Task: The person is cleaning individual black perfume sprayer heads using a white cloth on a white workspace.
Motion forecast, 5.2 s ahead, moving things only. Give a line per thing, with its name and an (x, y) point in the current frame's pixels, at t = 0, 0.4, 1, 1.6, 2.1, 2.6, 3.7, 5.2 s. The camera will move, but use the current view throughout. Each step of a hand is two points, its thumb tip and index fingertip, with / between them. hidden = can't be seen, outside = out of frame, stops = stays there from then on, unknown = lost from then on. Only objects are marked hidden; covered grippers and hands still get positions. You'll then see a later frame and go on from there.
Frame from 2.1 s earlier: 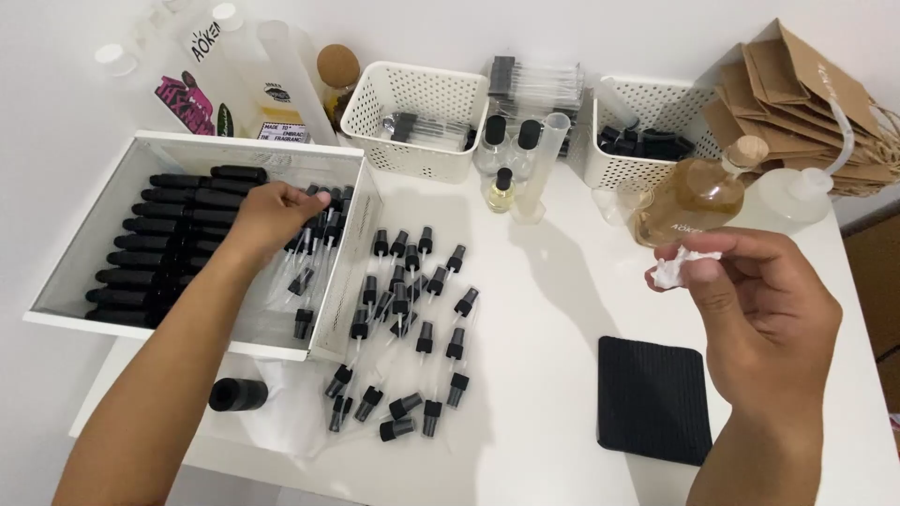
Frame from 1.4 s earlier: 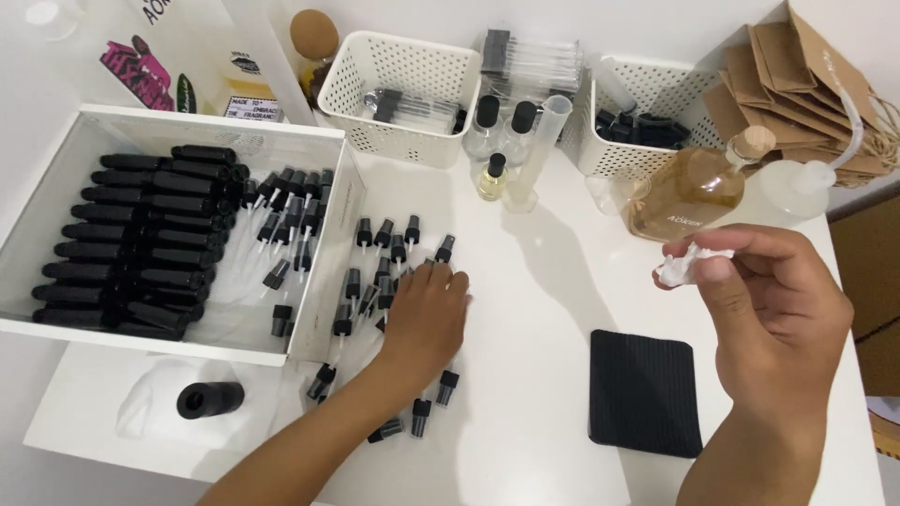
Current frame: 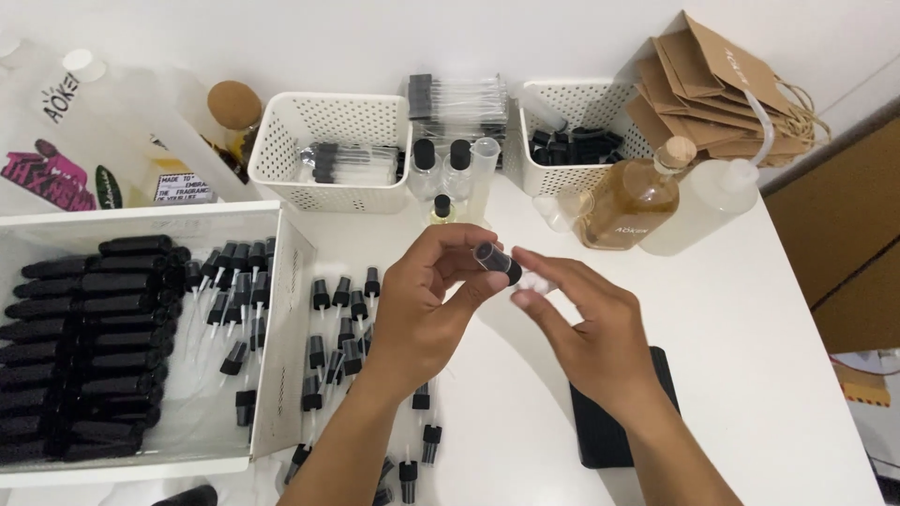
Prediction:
crumpled white tissue: (532, 284) (546, 282) (611, 261) (595, 303) (583, 301) (510, 321) (610, 325) (597, 300)
black sprayer head with dip tube: (499, 263) (434, 230) (413, 229) (479, 271) (470, 269) (481, 270) (445, 253) (359, 216)
small clear sprayer cap: (487, 254) (418, 222) (395, 222) (468, 257) (459, 254) (471, 255) (431, 241) (341, 207)
left hand: (503, 278)/(491, 243) (436, 237)/(411, 207) (409, 240)/(388, 202) (484, 284)/(469, 235) (480, 285)/(454, 236) (490, 287)/(467, 237) (453, 264)/(426, 221) (364, 226)/(329, 194)
right hand: (517, 297)/(517, 256) (534, 284)/(528, 274) (602, 264)/(597, 238) (572, 304)/(562, 307) (572, 303)/(548, 308) (517, 331)/(493, 329) (568, 327)/(590, 333) (583, 292)/(561, 302)

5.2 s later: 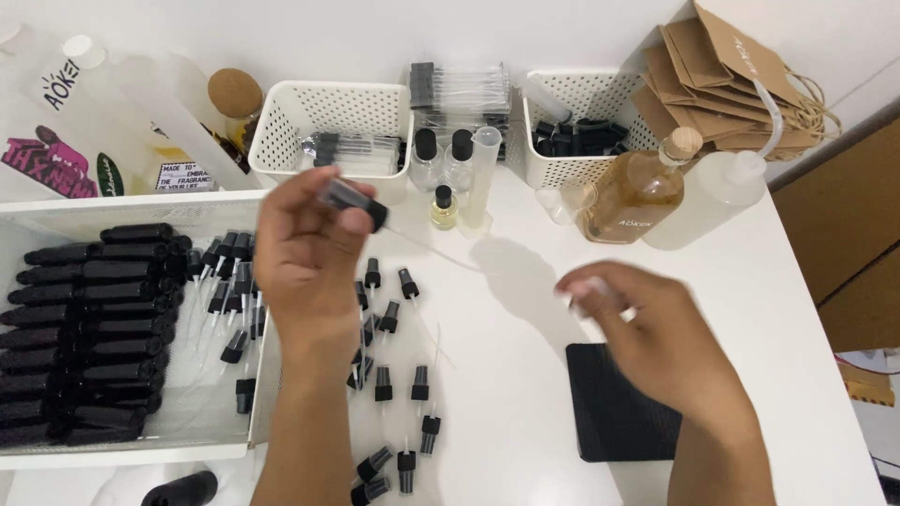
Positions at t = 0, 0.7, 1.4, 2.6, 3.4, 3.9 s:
crumpled white tissue: (598, 292) (619, 284) hidden hidden hidden (712, 255)
black sprayer head with dip tube: (356, 204) (377, 221) (380, 210) (582, 392) (555, 315) (541, 279)
small clear sprayer cap: (337, 194) (359, 214) (365, 202) hidden hidden hidden
left hand: (361, 214)/(326, 181) (394, 223)/(379, 196) (387, 221)/(394, 207) (589, 398)/(559, 377) (562, 319)/(546, 318) (533, 296)/(545, 275)
right hand: (583, 284)/(561, 294) (637, 255)/(605, 265) (594, 268)/(576, 265) (614, 378)/(602, 376) (570, 268)/(568, 342) (754, 211)/(706, 258)

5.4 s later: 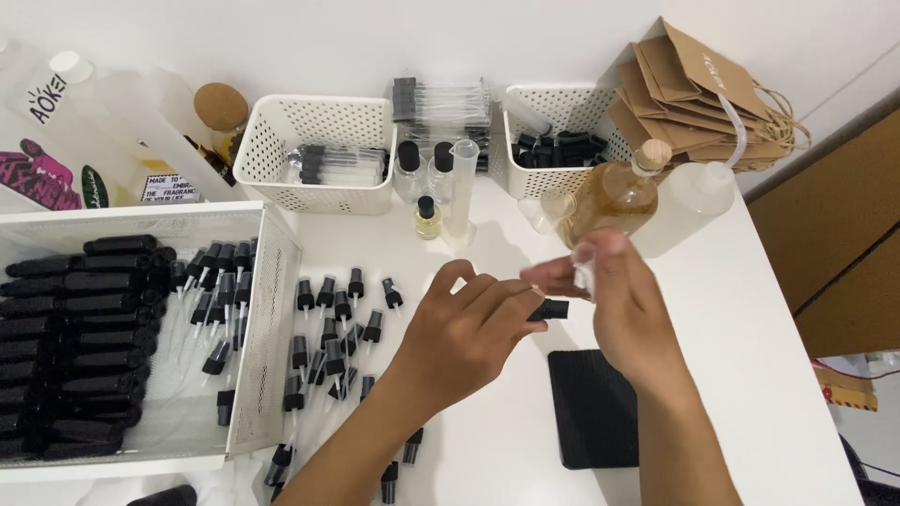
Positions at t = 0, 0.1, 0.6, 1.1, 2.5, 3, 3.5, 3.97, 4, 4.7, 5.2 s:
crumpled white tissue: (584, 278) (576, 288) (596, 289) (600, 292) (594, 341) (618, 338) (594, 297) (632, 305) (634, 305) (571, 295) (563, 291)
black sprayer head with dip tube: (548, 309) (544, 305) (522, 284) (544, 309) (578, 351) (558, 325) (553, 326) (517, 297) (518, 297) (542, 314) (545, 318)
small clear sprayer cap: (585, 256) (578, 267) (600, 264) (607, 275) (583, 316) (625, 309) (593, 262) (589, 285) (591, 285) (591, 264) (584, 254)
left hand: (548, 314)/(533, 300) (546, 312)/(532, 292) (528, 304)/(516, 275) (529, 304)/(540, 332) (569, 358)/(573, 344) (556, 343)/(551, 324) (551, 344)/(541, 310) (520, 317)/(506, 284) (521, 317)/(506, 284) (554, 333)/(531, 308) (549, 341)/(534, 305)
right hand: (594, 246)/(551, 271) (609, 248)/(559, 272) (652, 248)/(584, 273) (647, 285)/(597, 275) (612, 269)/(563, 342) (686, 287)/(596, 321) (628, 243)/(588, 267) (581, 300)/(601, 267) (585, 300)/(610, 265) (596, 282)/(609, 251) (589, 266)/(599, 242)

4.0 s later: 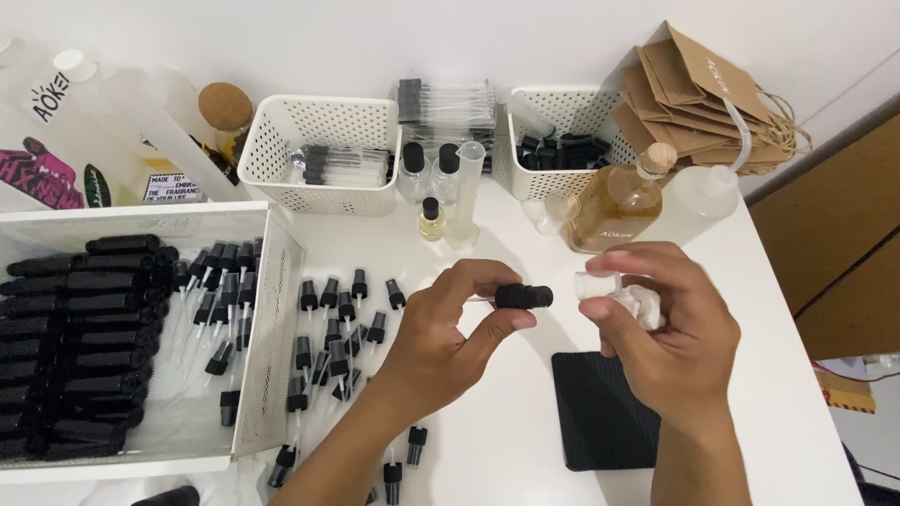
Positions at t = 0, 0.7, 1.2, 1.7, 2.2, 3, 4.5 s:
crumpled white tissue: (638, 305) (576, 295) (567, 291) (616, 301) (568, 318) (569, 315) (625, 320)
black sprayer head with dip tube: (523, 297) (547, 314) (550, 317) (502, 291) (498, 309) hidden (445, 275)
small clear sprayer cap: (596, 285) (596, 265) (588, 255) (647, 257) (596, 283) (593, 278) hidden
left hand: (526, 316)/(511, 284) (559, 333)/(536, 308) (554, 341)/(538, 305) (506, 301)/(503, 290) (494, 284)/(507, 323) (495, 297)/(507, 330) (442, 249)/(442, 269)
right hand: (590, 300)/(615, 265) (602, 282)/(614, 251) (594, 266)/(603, 242) (656, 273)/(668, 246) (600, 297)/(616, 269) (598, 292)/(610, 265) (647, 292)/(636, 265)

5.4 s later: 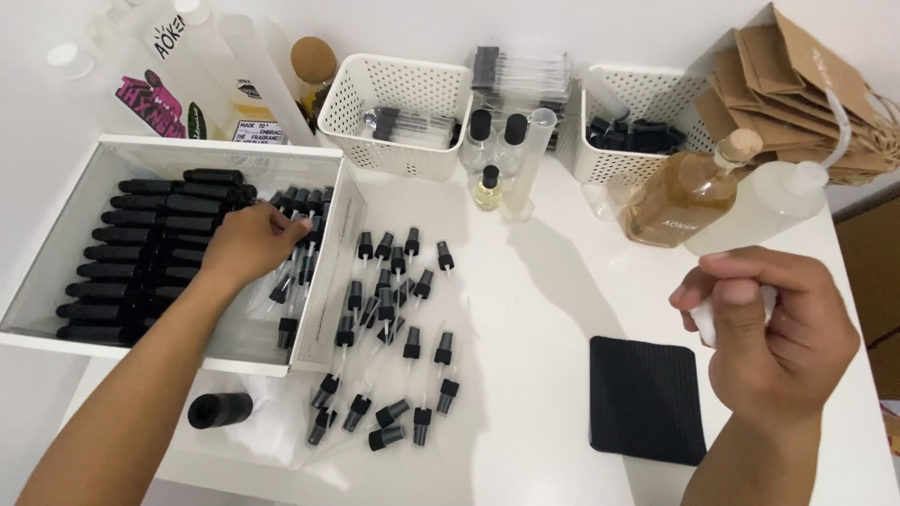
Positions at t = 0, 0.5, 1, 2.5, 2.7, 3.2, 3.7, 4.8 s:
crumpled white tissue: (707, 318) (803, 311) (671, 266) (587, 217) (599, 206) (544, 244) (558, 247) (556, 234)
black sprayer head with dip tube: (444, 256) (444, 256) (457, 256) (428, 192) (473, 207) (516, 238) (473, 207) (548, 237)
left hand: (310, 222)/(287, 239) (449, 276)/(437, 255) (462, 260)/(448, 244) (419, 195)/(455, 183) (474, 225)/(489, 205) (534, 249)/(525, 233) (484, 211)/(465, 194) (542, 260)/(554, 235)
right hand: (735, 282)/(719, 263) (765, 292)/(745, 260) (666, 279)/(640, 250) (606, 252)/(610, 216) (628, 241)/(617, 211) (535, 271)/(531, 257) (561, 269)/(556, 273) (552, 251)/(569, 240)

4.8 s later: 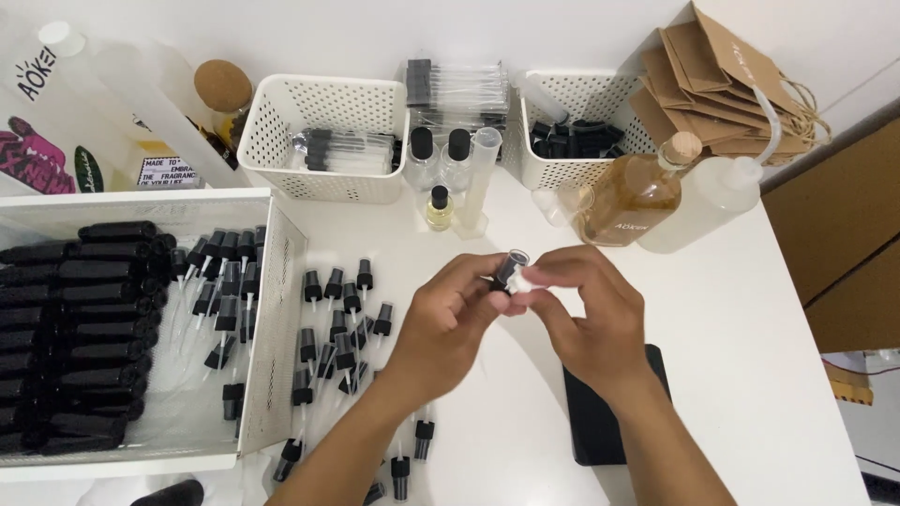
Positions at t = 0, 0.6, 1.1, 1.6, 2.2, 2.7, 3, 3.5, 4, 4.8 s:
crumpled white tissue: (520, 282) hidden hidden (577, 377) (636, 362) (683, 360) (683, 371) (675, 386) stops
black sprayer head with dip tube: (509, 270) (367, 215) (392, 263) (396, 385) (413, 414) (461, 313) (457, 301) (451, 306) stops
black hollow cylinder: (170, 495) (170, 495) (170, 495) (170, 495) (170, 495) (170, 495) (170, 495) (170, 495) outside outside
left hand: (506, 296)/(514, 264) (369, 244)/(362, 205) (399, 291)/(391, 241) (406, 415)/(403, 369) (420, 438)/(415, 395) (471, 321)/(456, 297) (476, 309)/(446, 298) outside outside outside
right hand: (515, 284)/(531, 270) (484, 312)/(481, 304) (488, 343)/(486, 340) (577, 373)/(564, 368) (627, 367)/(639, 353) (675, 361)/(692, 347) (674, 369)/(686, 356) unknown

